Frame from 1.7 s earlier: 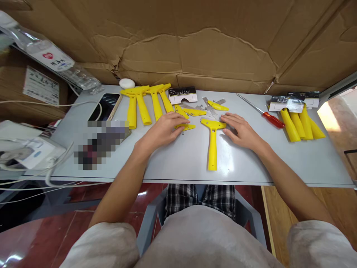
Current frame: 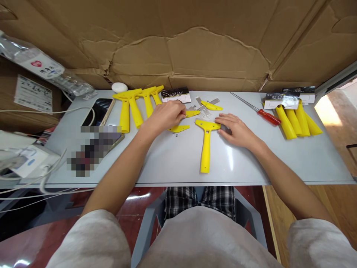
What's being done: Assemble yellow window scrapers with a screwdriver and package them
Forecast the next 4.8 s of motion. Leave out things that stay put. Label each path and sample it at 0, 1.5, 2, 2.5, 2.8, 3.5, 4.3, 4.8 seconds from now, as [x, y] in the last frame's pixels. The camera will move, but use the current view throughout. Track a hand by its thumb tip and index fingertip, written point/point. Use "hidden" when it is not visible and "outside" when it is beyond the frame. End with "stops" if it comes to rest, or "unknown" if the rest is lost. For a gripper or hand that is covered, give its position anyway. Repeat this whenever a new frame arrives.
yellow window scraper: [206, 143] [210, 145] [209, 144] [211, 145] [211, 145] [209, 147] [212, 148] [202, 146]
thin metal scraper blade: [189, 109] [210, 122] [204, 122] stops
left hand: [182, 115]/[184, 118] [210, 124]/[212, 124] [193, 126]/[196, 122] [193, 126]/[195, 122] [192, 128]/[194, 122] [195, 129]/[199, 126] [193, 129]/[195, 129] [196, 125]/[198, 124]

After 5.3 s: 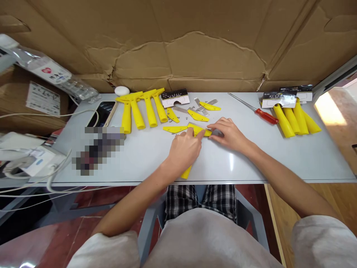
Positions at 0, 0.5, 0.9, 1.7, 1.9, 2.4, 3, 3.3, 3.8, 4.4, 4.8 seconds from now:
yellow window scraper: [191, 147] [180, 148] [166, 152] [200, 138] [200, 139] [200, 142] [201, 143] [201, 143] [198, 140] stops
red-handled screwdriver: [255, 111] [255, 111] [255, 111] [255, 111] [255, 111] [255, 111] [255, 111] [255, 111] [253, 108] [253, 94] [264, 82]
thin metal scraper blade: [200, 127] [193, 129] [177, 125] hidden hidden hidden hidden hidden hidden hidden hidden
small metal screw: hidden hidden [186, 111] [206, 116] [205, 117] [204, 119] [204, 120] [205, 120] [198, 117] [198, 116] [196, 115]
left hand: [198, 140]/[202, 133] [181, 147]/[192, 136] [171, 139]/[172, 135] [207, 127]/[204, 120] [205, 127]/[203, 121] [205, 130]/[204, 124] [206, 130]/[204, 124] [207, 130]/[205, 125] [201, 127]/[200, 120] [200, 126]/[199, 119] [199, 125]/[196, 118]
right hand: [209, 137]/[206, 129] [212, 123]/[208, 122] [189, 116]/[187, 119] [204, 117]/[208, 119] [203, 117]/[206, 119] [201, 119]/[205, 121] [201, 119]/[205, 121] [201, 118]/[205, 121] [254, 108]/[257, 103] [265, 94]/[265, 90] [288, 72]/[304, 63]

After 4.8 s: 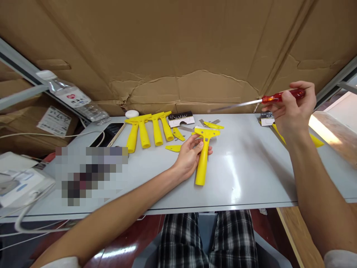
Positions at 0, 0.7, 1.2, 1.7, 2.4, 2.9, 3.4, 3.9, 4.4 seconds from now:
red-handled screwdriver: [262, 100] [249, 111] [247, 113] [246, 113] [217, 107] [223, 109] stops
right hand: [281, 92]/[291, 86] [264, 104]/[273, 95] [262, 106]/[270, 95] [260, 105]/[268, 97] [227, 113]/[229, 85] [232, 112]/[234, 84] [236, 111]/[227, 72] [232, 116]/[230, 80] [233, 107]/[233, 81]

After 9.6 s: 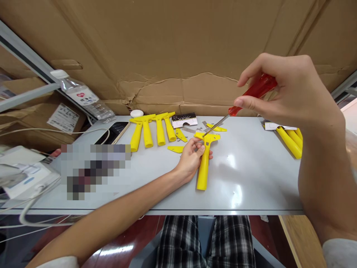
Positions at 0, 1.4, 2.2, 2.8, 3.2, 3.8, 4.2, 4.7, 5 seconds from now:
yellow window scraper: [205, 159] [203, 159] [203, 159] [202, 158] [201, 151] [198, 160] [197, 167] [205, 168] [210, 164]
red-handled screwdriver: [230, 113] [227, 111] [236, 113] [233, 115] [248, 102] [241, 124] [239, 126] [237, 127] [236, 129]
left hand: [208, 145]/[202, 141] [209, 145]/[201, 141] [209, 144]/[200, 140] [207, 144]/[201, 139] [204, 138]/[202, 132] [210, 145]/[203, 143] [206, 152]/[206, 154] [210, 159]/[214, 154] [216, 163]/[217, 156]
right hand: [236, 105]/[242, 92] [237, 109]/[243, 88] [238, 99]/[254, 106] [240, 113]/[245, 107] [258, 97]/[269, 94] [246, 126]/[254, 125] [244, 130]/[250, 126] [242, 132]/[245, 129] [241, 133]/[244, 130]

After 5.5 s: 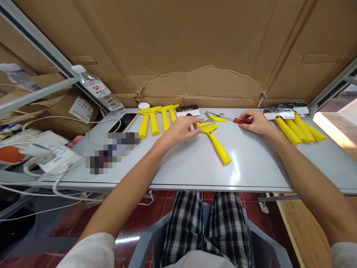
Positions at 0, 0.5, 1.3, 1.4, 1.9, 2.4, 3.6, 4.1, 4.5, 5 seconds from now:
black and white packaging card: [187, 112] [187, 112] [187, 112] [187, 112] [187, 112] [187, 112] [190, 112] [188, 104] [204, 102] [225, 137]
left hand: [202, 131]/[203, 125] [194, 132]/[199, 129] [207, 142]/[209, 137] [206, 149]/[207, 140] [206, 148]/[204, 137] [206, 149]/[204, 138] [187, 116]/[185, 115] [183, 106]/[181, 108] [199, 107]/[199, 108] [217, 140]/[220, 124]
right hand: [240, 125]/[239, 120] [219, 135]/[218, 130] [223, 133]/[216, 126] [221, 136]/[217, 126] [221, 140]/[226, 128] [224, 147]/[229, 134] [223, 147]/[227, 135] [223, 147]/[227, 135] [226, 141]/[226, 134] [231, 135]/[236, 127]

